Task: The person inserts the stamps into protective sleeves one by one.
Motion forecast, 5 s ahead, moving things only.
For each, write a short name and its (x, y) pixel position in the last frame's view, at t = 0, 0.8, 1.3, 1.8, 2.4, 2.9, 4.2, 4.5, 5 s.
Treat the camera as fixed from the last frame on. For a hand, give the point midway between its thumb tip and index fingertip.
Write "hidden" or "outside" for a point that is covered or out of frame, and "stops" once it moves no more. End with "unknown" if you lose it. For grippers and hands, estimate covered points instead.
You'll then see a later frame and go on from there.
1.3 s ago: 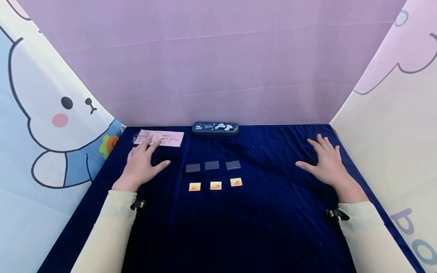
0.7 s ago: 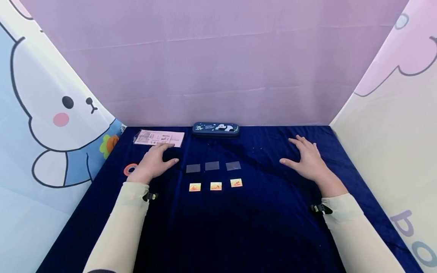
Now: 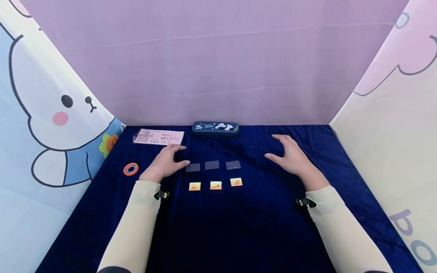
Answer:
clear plastic stamp sleeve: (193, 168) (193, 168) (194, 167) (192, 165) (189, 162) (184, 159) (179, 157) stops
yellow and orange stamp: (195, 186) (195, 186) (195, 186) (195, 186) (195, 186) (195, 186) (195, 186) (196, 186) (203, 176)
left hand: (185, 155) (189, 161) (191, 165) (190, 167) (186, 165) (181, 161) (176, 159) stops
right hand: (268, 145) (246, 148) (237, 150) (227, 153) (217, 162) (205, 171) (196, 187) (198, 187) (203, 177)

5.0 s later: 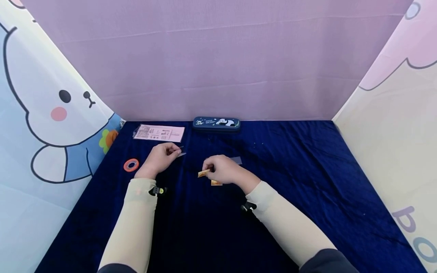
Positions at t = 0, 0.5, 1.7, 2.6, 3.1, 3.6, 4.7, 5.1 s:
clear plastic stamp sleeve: (180, 152) (183, 151) (203, 152) (206, 153) stops
yellow and orange stamp: (203, 173) (211, 161) (219, 147) (218, 148) (217, 149) stops
left hand: (178, 152) (181, 151) (202, 152) (206, 155) stops
right hand: (204, 174) (212, 162) (219, 147) (219, 149) (218, 149) stops

